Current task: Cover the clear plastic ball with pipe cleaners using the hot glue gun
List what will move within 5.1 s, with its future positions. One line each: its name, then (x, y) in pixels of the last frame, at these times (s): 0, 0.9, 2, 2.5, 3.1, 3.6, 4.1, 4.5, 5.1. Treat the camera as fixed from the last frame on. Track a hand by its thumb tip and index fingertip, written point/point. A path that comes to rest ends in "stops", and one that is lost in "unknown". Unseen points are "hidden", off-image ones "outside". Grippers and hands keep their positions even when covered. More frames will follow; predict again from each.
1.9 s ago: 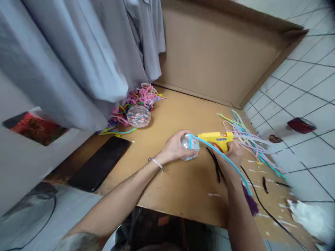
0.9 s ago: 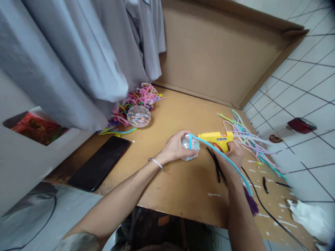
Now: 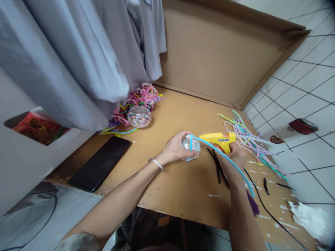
yellow hot glue gun: (220, 139) (219, 140) (219, 140) (221, 138) (220, 143) (224, 147) stops
light blue pipe cleaner: (226, 156) (228, 155) (225, 157) (226, 153) (223, 155) (223, 158) (225, 161) (223, 163) (220, 164)
right hand: (215, 144)/(220, 146) (215, 145)/(219, 147) (215, 145)/(220, 149) (215, 142)/(221, 148) (219, 145)/(224, 147) (202, 143)/(197, 138) (202, 146)/(198, 147) (201, 148)/(196, 149) (200, 149)/(194, 149)

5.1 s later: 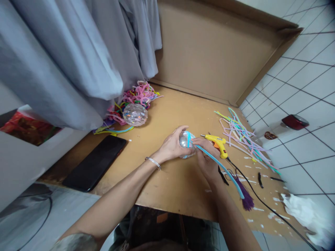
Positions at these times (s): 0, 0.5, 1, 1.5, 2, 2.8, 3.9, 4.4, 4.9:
light blue pipe cleaner: (216, 160) (216, 159) (215, 160) (214, 160) (214, 160) (210, 162) (211, 146) (206, 143) (210, 145)
left hand: (193, 151)/(188, 128) (194, 149)/(192, 132) (193, 149)/(193, 131) (193, 150)/(191, 133) (193, 149)/(193, 136) (189, 156)/(194, 138) (190, 154)/(189, 136) stops
right hand: (196, 146)/(190, 146) (197, 145)/(191, 145) (196, 146)/(191, 144) (196, 145)/(191, 145) (196, 145)/(191, 145) (196, 144)/(191, 144) (193, 145)/(186, 140) (215, 138)/(213, 135) (212, 140)/(217, 143)

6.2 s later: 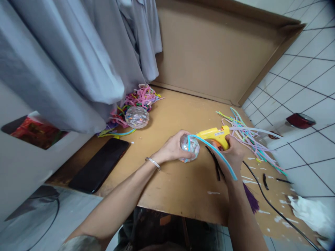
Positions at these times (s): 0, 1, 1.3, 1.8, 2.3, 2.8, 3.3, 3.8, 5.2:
right hand: (216, 142)/(220, 139) (216, 142)/(221, 138) (216, 142)/(221, 138) (217, 142)/(221, 139) (217, 142)/(221, 140) (217, 142)/(222, 139) (217, 142)/(220, 141) (217, 142)/(220, 139) (222, 140)/(224, 141)

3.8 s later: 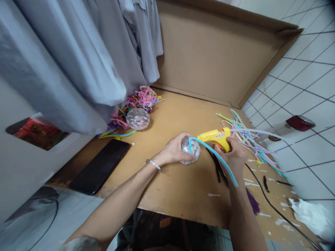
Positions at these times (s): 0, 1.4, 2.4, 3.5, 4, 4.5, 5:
yellow hot glue gun: (217, 137) (222, 138) (221, 144) stops
light blue pipe cleaner: (216, 153) (214, 151) (218, 150) (220, 148) (219, 148) (208, 162) (206, 184)
left hand: (194, 160)/(191, 140) (192, 158)/(190, 138) (193, 158)/(191, 139) (192, 157)/(190, 139) (192, 157)/(190, 138) (192, 157)/(190, 138) (193, 164)/(199, 148)
right hand: (217, 144)/(221, 141) (223, 142)/(225, 143) (198, 140)/(193, 139) (200, 146)/(197, 146) (200, 146)/(197, 147) (194, 151)/(192, 148) (209, 141)/(201, 140)

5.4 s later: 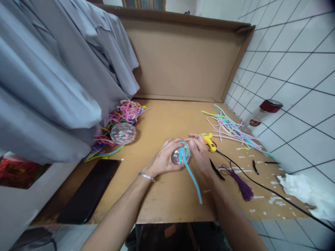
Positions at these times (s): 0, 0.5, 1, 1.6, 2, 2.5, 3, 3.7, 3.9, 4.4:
light blue pipe cleaner: (192, 174) (195, 174) (194, 175) (195, 174) (192, 174) (193, 175) (198, 165) (199, 151) (200, 155) (198, 163)
left hand: (184, 165)/(185, 147) (183, 164)/(183, 146) (183, 164)/(184, 145) (183, 164)/(185, 146) (183, 163)/(184, 145) (183, 164)/(185, 146) (183, 160)/(180, 141) stops
right hand: (190, 142)/(182, 143) (189, 142)/(181, 143) (189, 142)/(180, 143) (189, 141)/(180, 142) (188, 142)/(179, 141) (193, 141)/(182, 140) (194, 142)/(182, 138) (185, 148)/(179, 146) stops

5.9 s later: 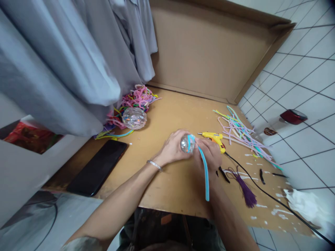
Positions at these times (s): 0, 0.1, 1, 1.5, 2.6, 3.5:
clear plastic ball: (188, 144) (188, 144) (187, 142) (192, 144) (195, 150) (190, 148)
light blue pipe cleaner: (204, 159) (204, 159) (199, 147) (211, 158) (205, 186) (210, 165)
left hand: (191, 152)/(191, 136) (191, 152)/(191, 135) (191, 152)/(189, 133) (194, 158)/(195, 139) (198, 164)/(200, 142) (194, 159)/(193, 137)
right hand: (197, 147)/(193, 142) (197, 147)/(193, 143) (202, 187)/(200, 164) (239, 131)/(212, 124) (218, 135)/(201, 136) (206, 134)/(193, 136)

